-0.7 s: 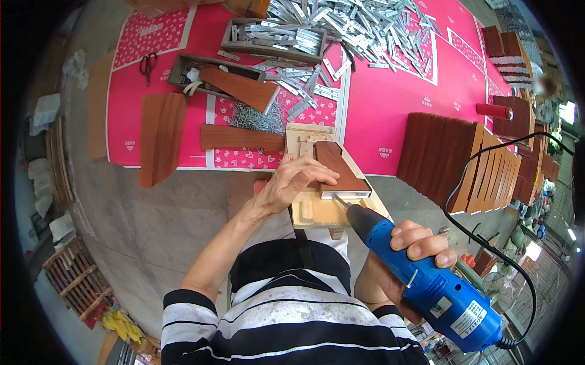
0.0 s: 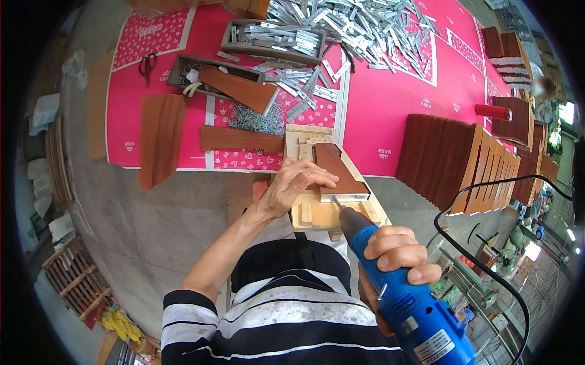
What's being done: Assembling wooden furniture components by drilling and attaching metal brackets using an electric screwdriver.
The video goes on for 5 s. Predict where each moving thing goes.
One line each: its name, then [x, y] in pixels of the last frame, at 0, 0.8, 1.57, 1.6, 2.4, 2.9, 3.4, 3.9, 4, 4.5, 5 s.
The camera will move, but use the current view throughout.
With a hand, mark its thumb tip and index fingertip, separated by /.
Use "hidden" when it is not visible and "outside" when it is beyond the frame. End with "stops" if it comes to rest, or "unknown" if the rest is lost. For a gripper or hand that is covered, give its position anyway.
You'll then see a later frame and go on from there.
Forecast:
blue electric screwdriver: [400, 285] [381, 290] [372, 290] [370, 290] [365, 291] [413, 286] [455, 131] [382, 120] [377, 120] [371, 120] [399, 115]
brown wooden panel with metal bracket: [338, 173] [336, 174] [334, 174] [334, 174] [333, 174] [335, 173] [336, 173] [333, 174] [331, 173] [333, 172] [340, 149]
left hand: [309, 178]/[332, 187] [309, 172]/[329, 189] [310, 174]/[328, 189] [311, 174]/[328, 189] [310, 174]/[328, 188] [310, 172]/[327, 183] [322, 195]/[322, 186] [313, 198]/[316, 184] [311, 199]/[315, 184] [310, 199]/[315, 185] [323, 169]/[332, 142]
right hand: [370, 334]/[416, 276] [372, 295]/[392, 284] [351, 295]/[377, 286] [351, 295]/[376, 287] [346, 294]/[365, 287] [388, 323]/[410, 269] [479, 129]/[451, 123] [372, 121]/[385, 124] [368, 122]/[384, 124] [363, 129]/[376, 125] [359, 164]/[360, 141]

